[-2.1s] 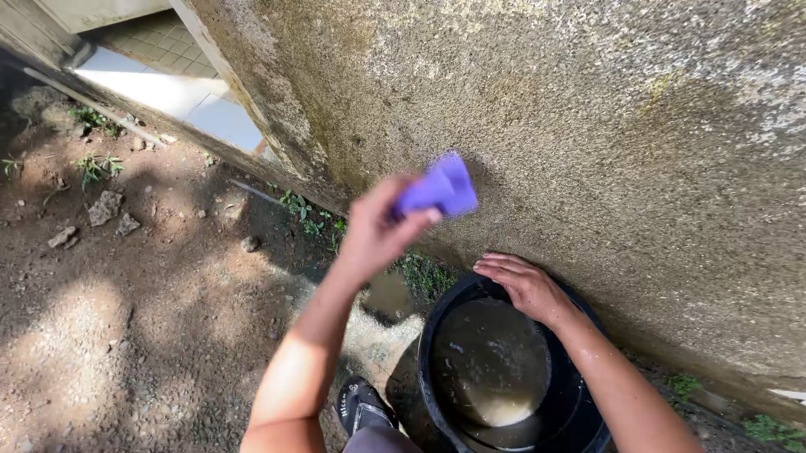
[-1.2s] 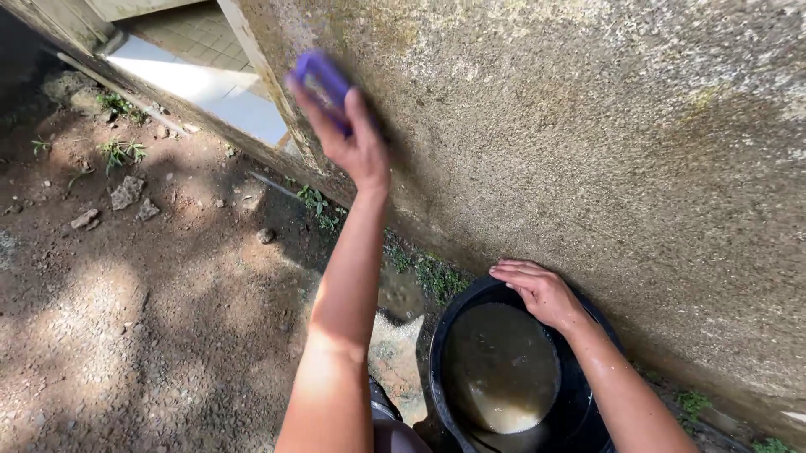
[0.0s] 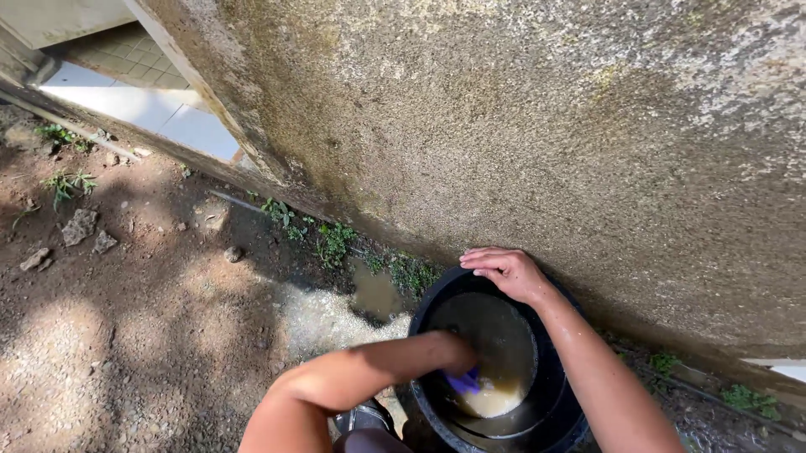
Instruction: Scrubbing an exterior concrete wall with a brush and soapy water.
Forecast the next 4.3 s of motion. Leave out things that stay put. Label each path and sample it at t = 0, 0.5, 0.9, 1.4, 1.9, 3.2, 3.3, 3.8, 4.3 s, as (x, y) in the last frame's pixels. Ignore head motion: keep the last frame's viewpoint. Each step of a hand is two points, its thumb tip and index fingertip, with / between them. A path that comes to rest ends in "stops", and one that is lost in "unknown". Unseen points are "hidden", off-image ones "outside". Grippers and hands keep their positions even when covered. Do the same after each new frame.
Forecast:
purple scrub brush: (463, 379) (492, 367) (511, 359) (421, 153) (360, 176) (302, 170) (319, 155) (496, 360) (476, 370)
left hand: (458, 372)/(462, 369) (485, 371)/(492, 364) (483, 365)/(495, 354) (428, 190)/(418, 175) (384, 187)/(363, 188) (317, 167)/(263, 168) (336, 163)/(287, 153) (480, 361)/(485, 354) (492, 368)/(499, 361)
right hand: (476, 273)/(465, 264) (480, 274)/(468, 260) (481, 277)/(467, 239) (481, 274)/(468, 229) stops

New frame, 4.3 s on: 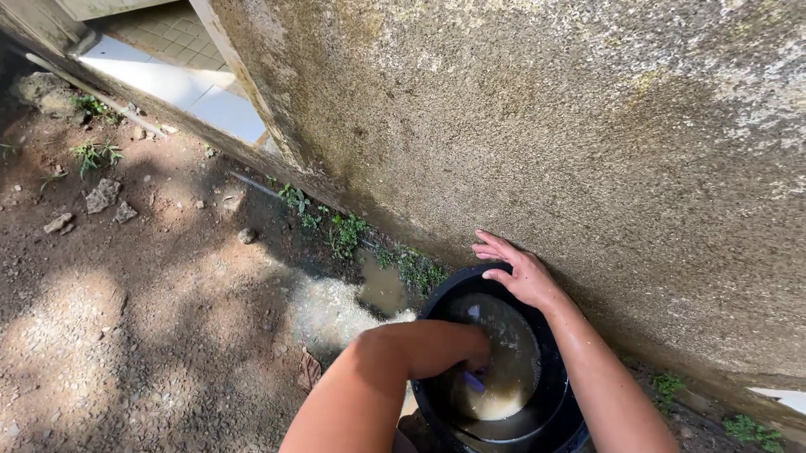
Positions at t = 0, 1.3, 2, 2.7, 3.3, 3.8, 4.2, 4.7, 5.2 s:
purple scrub brush: (474, 377) (252, 101) outside outside (422, 200) (476, 369) (388, 18) outside (333, 188)
left hand: (490, 377)/(498, 370) (258, 82)/(238, 88) outside (418, 8)/outside (425, 246)/(426, 201) (466, 373)/(468, 371) (387, 116)/(412, 53) outside (344, 182)/(330, 170)
right hand: (485, 277)/(477, 230) (481, 276)/(469, 232) (477, 289)/(473, 228) (474, 282)/(467, 268) (471, 284)/(462, 268) (478, 279)/(466, 265) (477, 283)/(464, 269) (459, 288)/(442, 276) (468, 271)/(457, 258)

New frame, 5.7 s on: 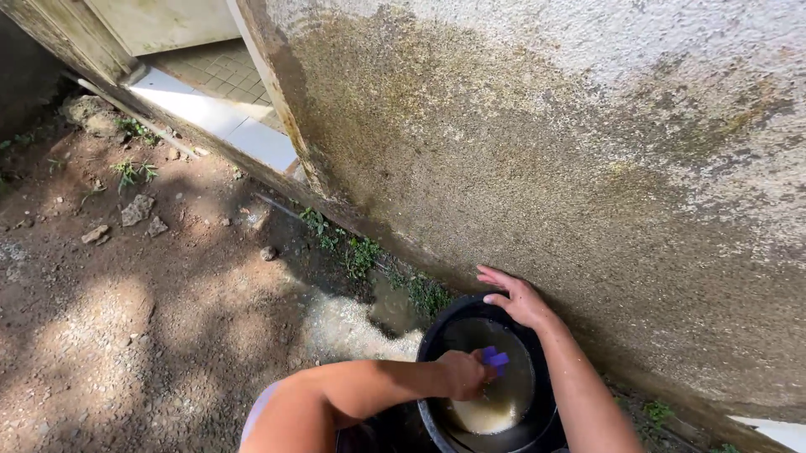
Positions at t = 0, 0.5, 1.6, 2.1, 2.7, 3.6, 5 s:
purple scrub brush: (492, 361) (491, 329) (312, 131) (352, 229) (499, 348) (378, 207) (359, 249)
left hand: (480, 393)/(486, 378) (454, 350)/(486, 352) (340, 131)/(306, 115) (352, 218)/(346, 215) (495, 370)/(494, 365) (400, 213)/(377, 199) (360, 238)/(355, 239)

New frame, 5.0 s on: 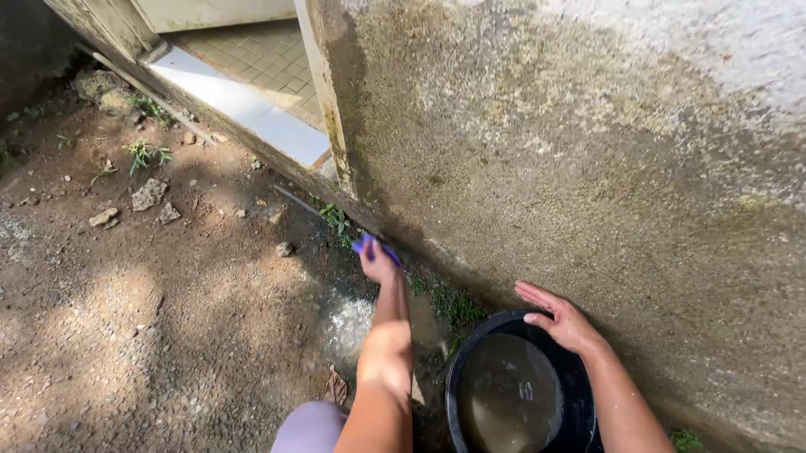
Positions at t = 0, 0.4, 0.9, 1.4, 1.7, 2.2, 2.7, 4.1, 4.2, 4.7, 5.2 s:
purple scrub brush: (374, 249) (356, 203) (357, 208) (426, 233) (519, 421) (515, 369) (313, 13) (342, 232) (374, 265) (412, 279) (459, 296)
left hand: (376, 238)/(370, 238) (367, 193)/(349, 186) (362, 199)/(351, 194) (437, 236)/(436, 228) (498, 421)/(503, 425) (483, 386)/(494, 395) outside (340, 215)/(339, 221) (381, 262)/(375, 258) (504, 394)/(514, 393) (441, 320)/(465, 302)
right hand: (526, 321)/(517, 284) (526, 321)/(518, 283) (522, 317)/(513, 290) (499, 310)/(489, 296) (497, 318)/(494, 313) (502, 323)/(494, 333) (432, 299)/(430, 271) (464, 290)/(450, 272) (467, 296)/(447, 280) (458, 292)/(443, 279) (448, 296)/(445, 276)

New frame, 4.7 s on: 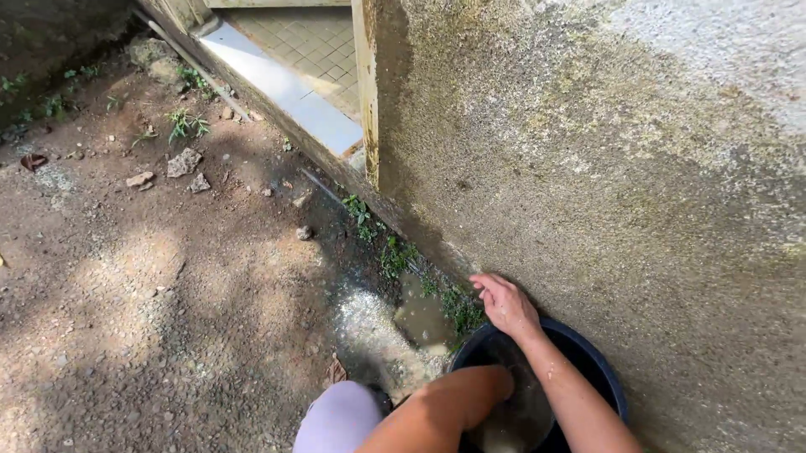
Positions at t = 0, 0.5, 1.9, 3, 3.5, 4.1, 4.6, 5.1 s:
purple scrub brush: (446, 271) (492, 292) outside hidden (375, 41) outside outside outside
left hand: (516, 401)/(526, 402) (472, 313)/(497, 299) outside unknown
right hand: (487, 291)/(473, 276) (476, 294)/(475, 275) (489, 285)/(480, 270) (488, 291)/(477, 279) (488, 290)/(475, 279) (487, 293)/(483, 254) (482, 297)/(483, 250) (481, 297)/(478, 257)

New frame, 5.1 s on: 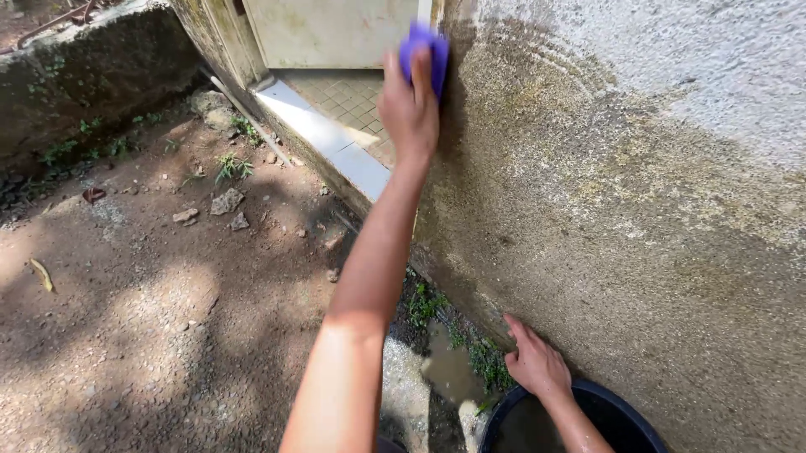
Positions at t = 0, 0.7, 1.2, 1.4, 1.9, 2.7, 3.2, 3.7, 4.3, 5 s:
purple scrub brush: (424, 58) (407, 204) (417, 259) (532, 435) (471, 326) (402, 206) (401, 241) (410, 247) (410, 209) (565, 406)
left hand: (408, 52)/(410, 55) (395, 175)/(399, 183) (416, 242)/(411, 250) (526, 429)/(529, 420) outside (416, 205)/(389, 193) (397, 222)/(388, 220) (405, 231)/(402, 234) (403, 200)/(401, 204) (548, 379)/(542, 377)
right hand: (512, 355)/(509, 311) (513, 352)/(507, 319) (520, 345)/(509, 327) (525, 345)/(509, 329) (526, 345)/(511, 327) (514, 344)/(514, 307) (514, 341)/(511, 305) (516, 343)/(511, 308) (518, 347)/(513, 311) (564, 427)/(571, 385)

